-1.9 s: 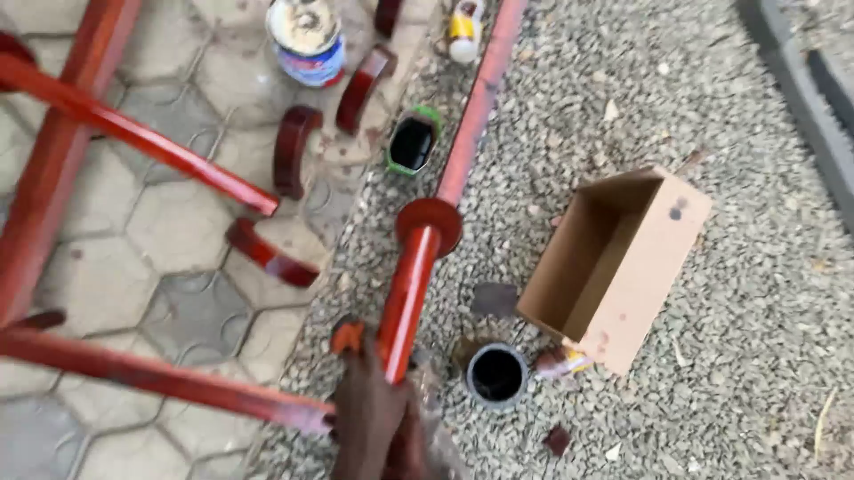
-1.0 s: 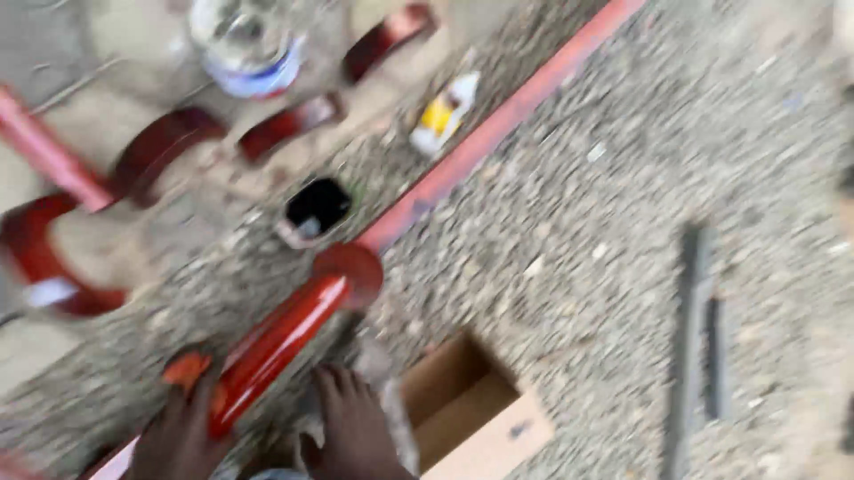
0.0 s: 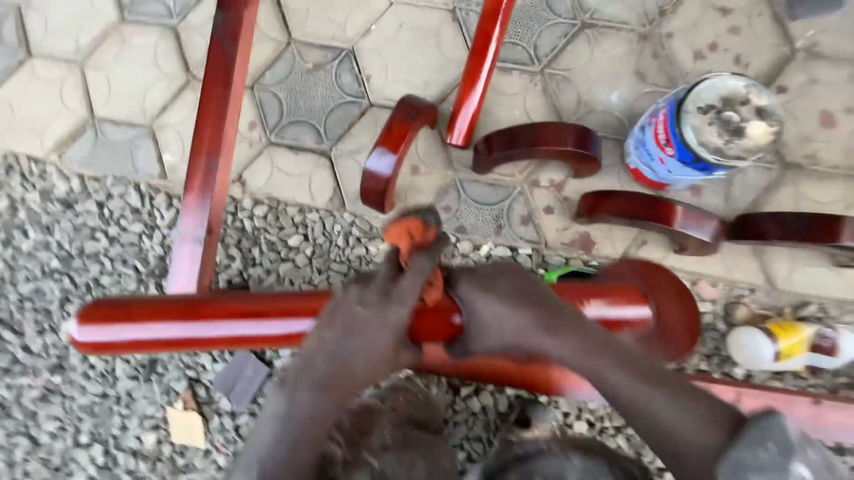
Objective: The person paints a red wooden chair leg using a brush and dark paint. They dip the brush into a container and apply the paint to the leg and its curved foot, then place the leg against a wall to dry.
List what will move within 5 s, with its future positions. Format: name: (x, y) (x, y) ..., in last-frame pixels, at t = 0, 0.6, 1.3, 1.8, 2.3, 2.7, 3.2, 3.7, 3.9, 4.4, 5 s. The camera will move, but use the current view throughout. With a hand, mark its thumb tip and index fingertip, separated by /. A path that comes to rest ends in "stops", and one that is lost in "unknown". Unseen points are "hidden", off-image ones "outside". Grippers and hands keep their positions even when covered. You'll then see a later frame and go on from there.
red wooden leg with round disc foot: (380, 320) (401, 370) (448, 361) (448, 361) (448, 361) (434, 341) (419, 299) (421, 301) (427, 289) (425, 293) (408, 340)
orange paint-stained sponge applicator: (416, 240) (428, 364) (266, 445) (249, 458) (230, 475) outside outside outside outside outside (249, 478)
left hand: (403, 340)/(437, 239) (432, 437)/(455, 376) (273, 444)/(262, 432) (286, 387)/(283, 390) (303, 396)/(297, 397) outside/(204, 475) outside outside outside outside outside
right hand: (468, 346)/(470, 309) (496, 414)/(483, 350) outside outside/(288, 442) outside (341, 479)/(319, 431) (386, 422)/(371, 354) (384, 415)/(369, 337) (416, 389)/(369, 333) (425, 394)/(365, 328) (391, 436)/(356, 373)

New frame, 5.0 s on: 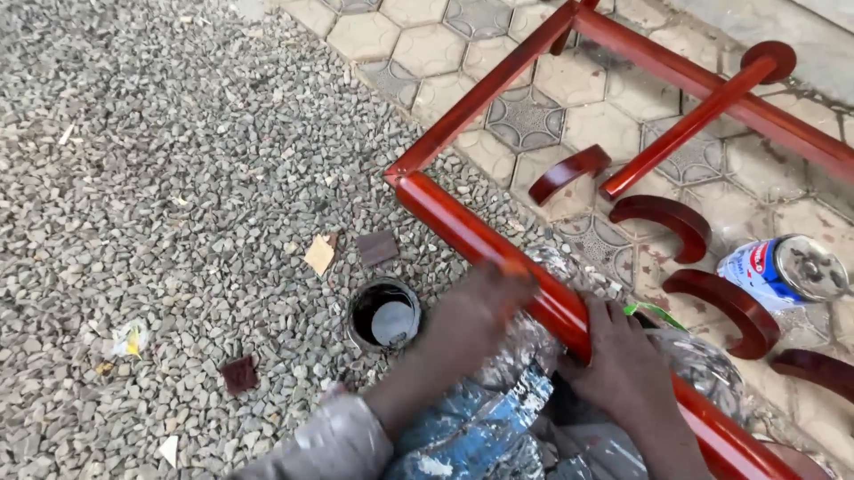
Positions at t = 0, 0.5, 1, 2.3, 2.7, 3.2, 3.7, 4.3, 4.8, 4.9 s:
red wooden leg with round disc foot: (587, 333) (596, 340) (585, 346) (579, 348) (560, 329) (560, 329) (560, 329) (616, 362) (608, 337) (609, 337)
orange paint-stained sponge applicator: (514, 277) hidden hidden (415, 181) (356, 286) (371, 314) (385, 340) (394, 316) (427, 195) (461, 219)
left hand: (495, 300)/(516, 269) (527, 277)/(542, 274) (513, 283)/(530, 274) (418, 183)/(427, 181) (368, 286)/(348, 266) (378, 326)/(373, 328) (384, 323)/(385, 342) (385, 290)/(403, 296) (444, 198)/(441, 185) (471, 219)/(474, 206)
right hand: (563, 361)/(588, 295) (568, 356)/(590, 317) (549, 370)/(582, 332) (550, 364)/(600, 327) (468, 371)/(464, 301) (357, 376)/(371, 361) (434, 360)/(430, 322) (597, 371)/(624, 333) (611, 365)/(603, 355) (611, 363)/(600, 349)

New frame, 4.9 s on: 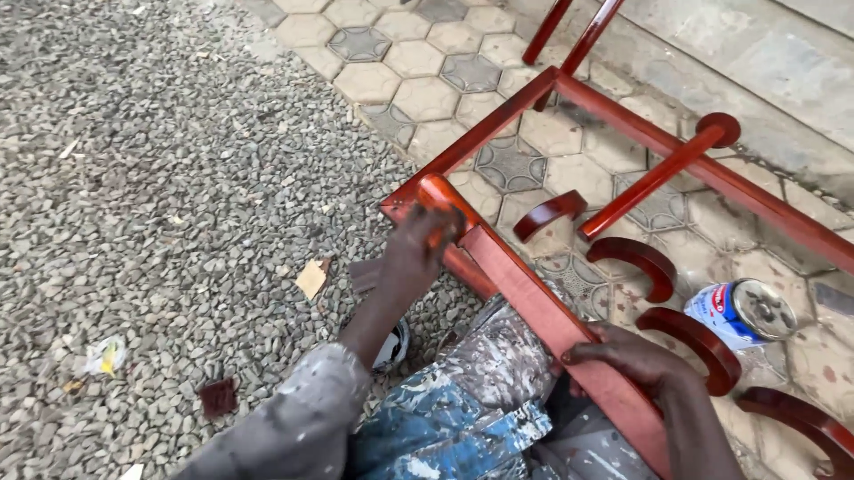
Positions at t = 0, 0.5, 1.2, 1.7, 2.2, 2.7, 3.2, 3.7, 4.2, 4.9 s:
red wooden leg with round disc foot: (567, 340) (556, 345) (553, 336) (546, 332) (549, 335) (544, 325) (547, 327) (539, 326) (540, 328) (532, 324)
orange paint-stained sponge applicator: (442, 229) (417, 175) (376, 167) (430, 228) (395, 207) (390, 161) (439, 225) (397, 178) (446, 229) (385, 160)
left hand: (450, 230)/(454, 219) (424, 194)/(432, 190) (389, 164)/(390, 159) (435, 225)/(436, 213) (411, 213)/(404, 204) (396, 179)/(398, 170) (431, 232)/(443, 215) (407, 175)/(399, 173) (438, 220)/(456, 211) (400, 162)/(403, 156)
right hand: (567, 358)/(559, 349) (554, 356)/(550, 347) (554, 350)/(554, 333) (562, 359)/(552, 336) (566, 356)/(553, 334) (553, 350)/(545, 332) (544, 353)/(541, 338) (540, 350)/(542, 343) (538, 360)/(539, 352) (535, 362)/(538, 352)

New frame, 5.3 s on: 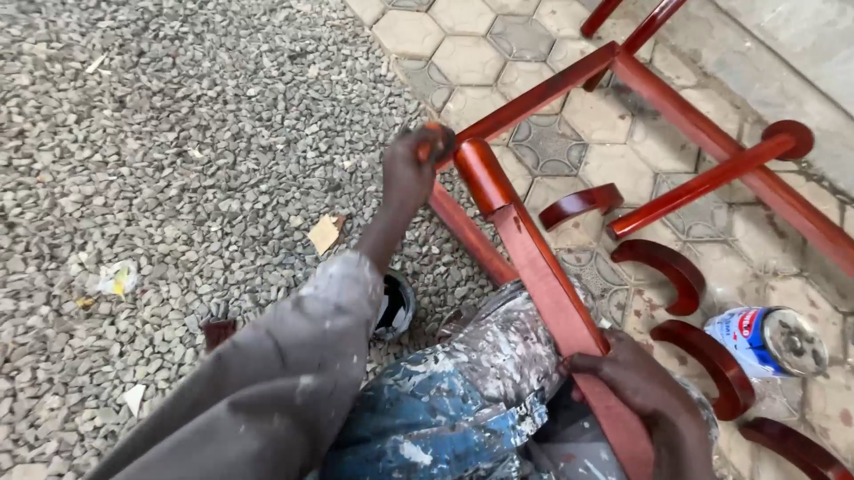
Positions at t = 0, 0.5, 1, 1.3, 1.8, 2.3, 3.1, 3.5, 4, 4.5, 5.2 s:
red wooden leg with round disc foot: (571, 333) (567, 330) (569, 336) (558, 342) (585, 330) (567, 333) (579, 325) (607, 293) (524, 297) (510, 311) (513, 303)
orange paint-stained sponge applicator: (432, 143) (442, 143) (451, 150) (494, 274) (367, 315) (370, 309) (374, 298) (469, 241) (391, 257) (388, 283) (493, 299)
left hand: (436, 147)/(444, 138) (439, 157)/(452, 143) (451, 167)/(461, 161) (491, 264)/(503, 264) (379, 317)/(368, 308) (371, 316)/(366, 319) (379, 279)/(381, 295) (471, 226)/(484, 213) (390, 235)/(396, 230) (392, 261)/(393, 261) (490, 296)/(500, 289)
right hand: (567, 365)/(570, 353) (566, 369)/(578, 348) (563, 370)/(585, 342) (560, 384)/(579, 373) (584, 379)/(611, 341) (607, 401)/(594, 389) (585, 403)/(603, 345) (611, 326)/(602, 309) (514, 303)/(515, 289) (497, 304)/(502, 302) (535, 381)/(564, 327)

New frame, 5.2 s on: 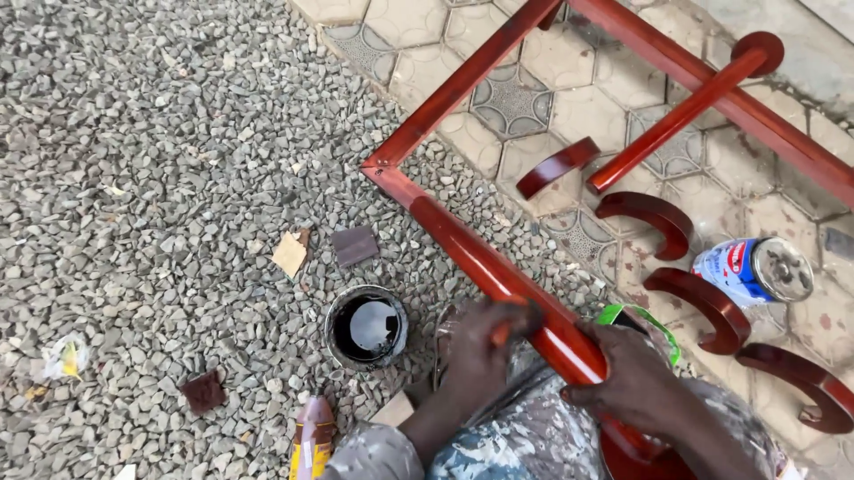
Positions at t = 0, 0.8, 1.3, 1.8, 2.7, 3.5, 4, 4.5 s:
red wooden leg with round disc foot: (527, 313) (531, 310) (533, 316) (542, 313) (537, 328) (532, 319) (526, 325) (522, 319)
orange paint-stained sponge applicator: (511, 324) (418, 240) (450, 252) (514, 304) (465, 259) (559, 289) (473, 252) (408, 223)
left hand: (505, 320)/(517, 312) (427, 241)/(428, 237) (451, 252)/(465, 251) (519, 304)/(530, 301) (471, 259)/(476, 263) (547, 299)/(541, 303) (524, 295)/(521, 298) (415, 226)/(415, 225)
right hand: (569, 401)/(585, 329) (596, 398)/(588, 351) (581, 400)/(588, 333) (573, 391)/(599, 316) (577, 407)/(588, 323) (562, 404)/(621, 303) (557, 404)/(624, 305) (564, 406)/(615, 318)

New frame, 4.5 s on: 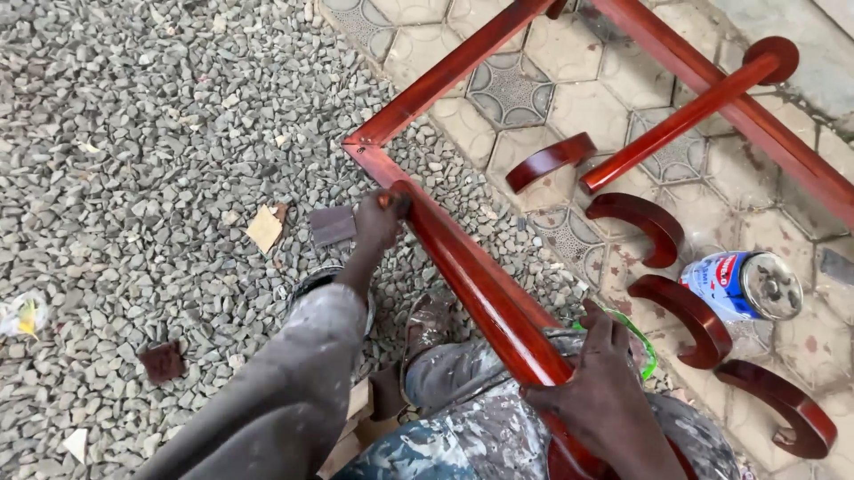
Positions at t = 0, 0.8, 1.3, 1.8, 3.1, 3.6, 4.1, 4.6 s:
red wooden leg with round disc foot: (494, 309) (520, 319) (500, 309) (471, 294) (457, 264) (454, 264) (470, 259) (475, 248)
orange paint-stained sponge applicator: (391, 201) (349, 304) hidden hidden (513, 273) (416, 244) (468, 248) (544, 253)
left hand: (397, 205)/(398, 204) (365, 308)/(336, 277) (351, 304)/(345, 300) (360, 317)/(347, 313) (532, 284)/(530, 271) (427, 264)/(423, 255) (552, 251)/(551, 245) (535, 275)/(540, 273)
right hand: (525, 400)/(589, 316) outside/(608, 422) unknown

